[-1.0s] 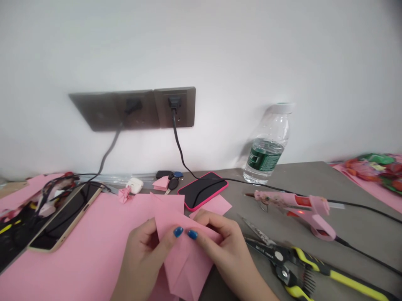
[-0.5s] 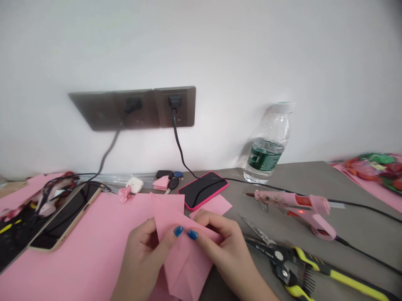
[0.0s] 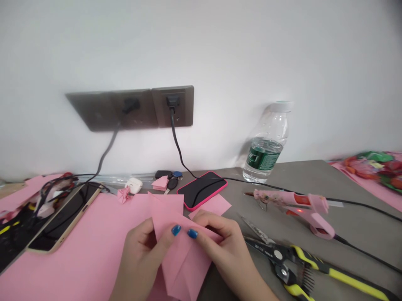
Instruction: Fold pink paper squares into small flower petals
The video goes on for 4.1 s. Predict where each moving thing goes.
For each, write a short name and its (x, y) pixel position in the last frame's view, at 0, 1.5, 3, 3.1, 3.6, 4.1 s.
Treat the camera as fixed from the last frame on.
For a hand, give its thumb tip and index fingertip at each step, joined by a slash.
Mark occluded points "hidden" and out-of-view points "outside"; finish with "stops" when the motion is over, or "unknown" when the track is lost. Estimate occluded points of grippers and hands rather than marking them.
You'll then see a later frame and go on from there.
pink paper sheet folded into a triangle: (184, 253) (197, 233) (189, 231) (188, 242) (191, 243) (167, 279)
left hand: (178, 223)/(179, 224) (193, 244)/(183, 263) (166, 223)/(149, 244) (168, 230)/(147, 248) (170, 240)/(151, 260) (165, 257)/(154, 264)
right hand: (188, 227)/(192, 243) (210, 204)/(211, 217) (202, 214)/(201, 217) (193, 223)/(190, 218) (200, 215)/(202, 203) (175, 248)/(171, 257)

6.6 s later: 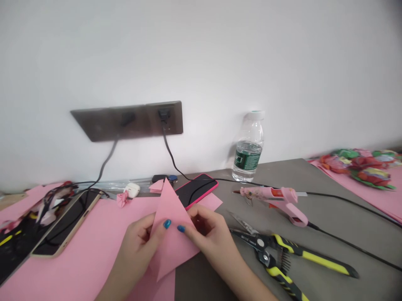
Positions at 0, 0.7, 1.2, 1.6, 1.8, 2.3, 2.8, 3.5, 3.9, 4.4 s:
pink paper sheet folded into a triangle: (173, 234) (172, 235) (173, 233) (174, 236) (173, 236) (178, 242) (182, 244) (181, 244) (177, 250) (173, 250)
left hand: (169, 219)/(163, 239) (168, 222)/(164, 237) (171, 223)/(165, 236) (169, 224)/(167, 232) (170, 223)/(165, 234) (176, 227)/(173, 244) (180, 231)/(175, 255) (178, 230)/(172, 251) (162, 216)/(162, 212) (152, 213)/(152, 227)
right hand: (177, 224)/(188, 229) (183, 218)/(189, 235) (183, 217)/(189, 235) (184, 218)/(190, 239) (185, 217)/(191, 241) (185, 217)/(183, 224) (183, 218)/(181, 223) (185, 216)/(182, 226) (180, 222)/(179, 234) (177, 223)/(181, 238)

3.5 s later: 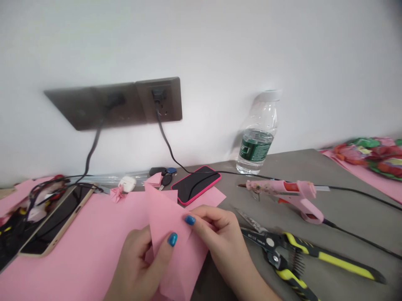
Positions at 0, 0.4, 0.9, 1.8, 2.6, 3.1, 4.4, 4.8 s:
pink paper sheet folded into a triangle: (179, 247) (174, 253) (170, 252) (170, 259) (172, 256) (172, 255) (179, 277) (184, 279)
left hand: (175, 230)/(169, 253) (157, 214)/(158, 208) (146, 211)/(147, 225) (152, 210)/(154, 223) (170, 222)/(172, 222) (163, 215)/(163, 233) (171, 225)/(166, 251) (168, 223)/(164, 249)
right hand: (183, 215)/(181, 226) (178, 221)/(177, 234) (175, 222)/(179, 239) (172, 226)/(180, 242) (173, 224)/(178, 239) (173, 224)/(179, 240) (175, 230)/(195, 250) (176, 230)/(200, 248)

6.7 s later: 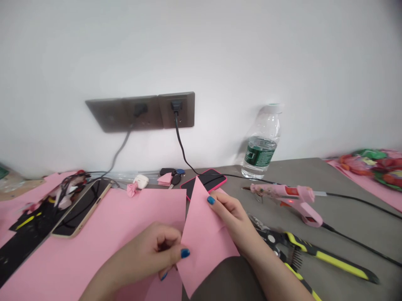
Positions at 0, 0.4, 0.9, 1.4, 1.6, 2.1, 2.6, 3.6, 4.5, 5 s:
pink paper sheet folded into a triangle: (203, 238) (196, 227) (199, 221) (194, 205) (191, 204) (193, 207) (192, 219) (196, 230) (197, 242) (201, 233)
left hand: (190, 248)/(165, 261) (175, 227)/(153, 240) (160, 208)/(156, 222) (179, 216)/(179, 206) (176, 211)/(177, 201) (172, 205)/(169, 213) (171, 211)/(173, 217) (174, 218)/(170, 228) (184, 224)/(170, 243) (170, 223)/(162, 243)
right hand: (208, 196)/(221, 215) (208, 196)/(216, 214) (213, 190)/(219, 209) (203, 199)/(205, 212) (202, 201)/(203, 211) (201, 201)/(202, 204) (202, 207)/(197, 207) (197, 207)/(197, 213) (196, 207)/(205, 218) (203, 199)/(210, 212)

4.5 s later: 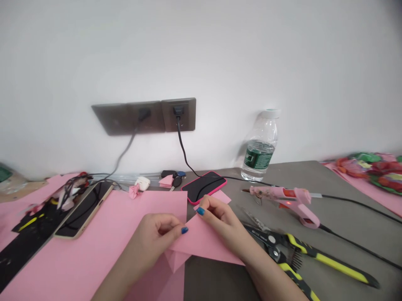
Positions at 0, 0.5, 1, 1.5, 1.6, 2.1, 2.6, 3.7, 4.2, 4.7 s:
pink paper sheet folded into a triangle: (200, 240) (202, 231) (203, 231) (200, 240) (200, 242) (199, 243) (187, 227) (191, 280) stops
pink hot glue gun: (290, 198) (290, 198) (290, 198) (290, 198) (290, 198) (290, 198) (290, 198) (290, 198) (296, 196) (320, 193)
small flat pink paper piece: (220, 197) (220, 197) (220, 197) (220, 197) (220, 197) (220, 197) (220, 197) (220, 197) (220, 197) (245, 202)
small folded pink paper scrap: hidden hidden hidden hidden hidden hidden (203, 212) (166, 181) stops
left hand: (186, 225)/(172, 243) (173, 223)/(164, 243) (178, 213)/(180, 218) (186, 221)/(186, 232) (185, 221)/(186, 229) (184, 220)/(186, 230) (169, 210)/(169, 216) (160, 192)/(165, 186) (220, 232)/(219, 215) (218, 218)/(223, 204)
right hand: (197, 208)/(207, 219) (204, 200)/(210, 213) (202, 202)/(208, 214) (193, 220)/(191, 220) (195, 221)/(191, 221) (195, 222)/(193, 221) (200, 204)/(202, 207) (313, 232)/(334, 237) (293, 207)/(282, 193) (310, 204)/(293, 194)

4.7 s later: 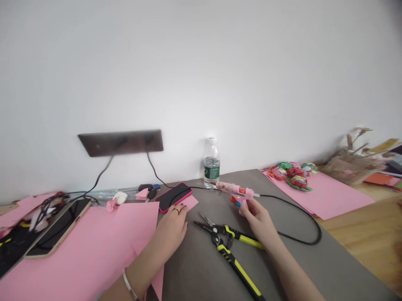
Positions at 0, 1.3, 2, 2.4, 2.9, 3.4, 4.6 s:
pink hot glue gun: (239, 193) (244, 190) (248, 189) stops
small flat pink paper piece: (190, 202) (196, 192) (214, 189) (213, 189) (216, 192) (215, 194) hidden
left hand: (182, 221)/(188, 210) (184, 193)/(186, 194) (200, 192)/(204, 195) (198, 187)/(204, 188) (200, 192)/(207, 194) (200, 191)/(206, 196) (196, 195)/(202, 194)
right hand: (237, 202)/(234, 196) (243, 199)/(236, 194) (245, 197)/(238, 192) stops

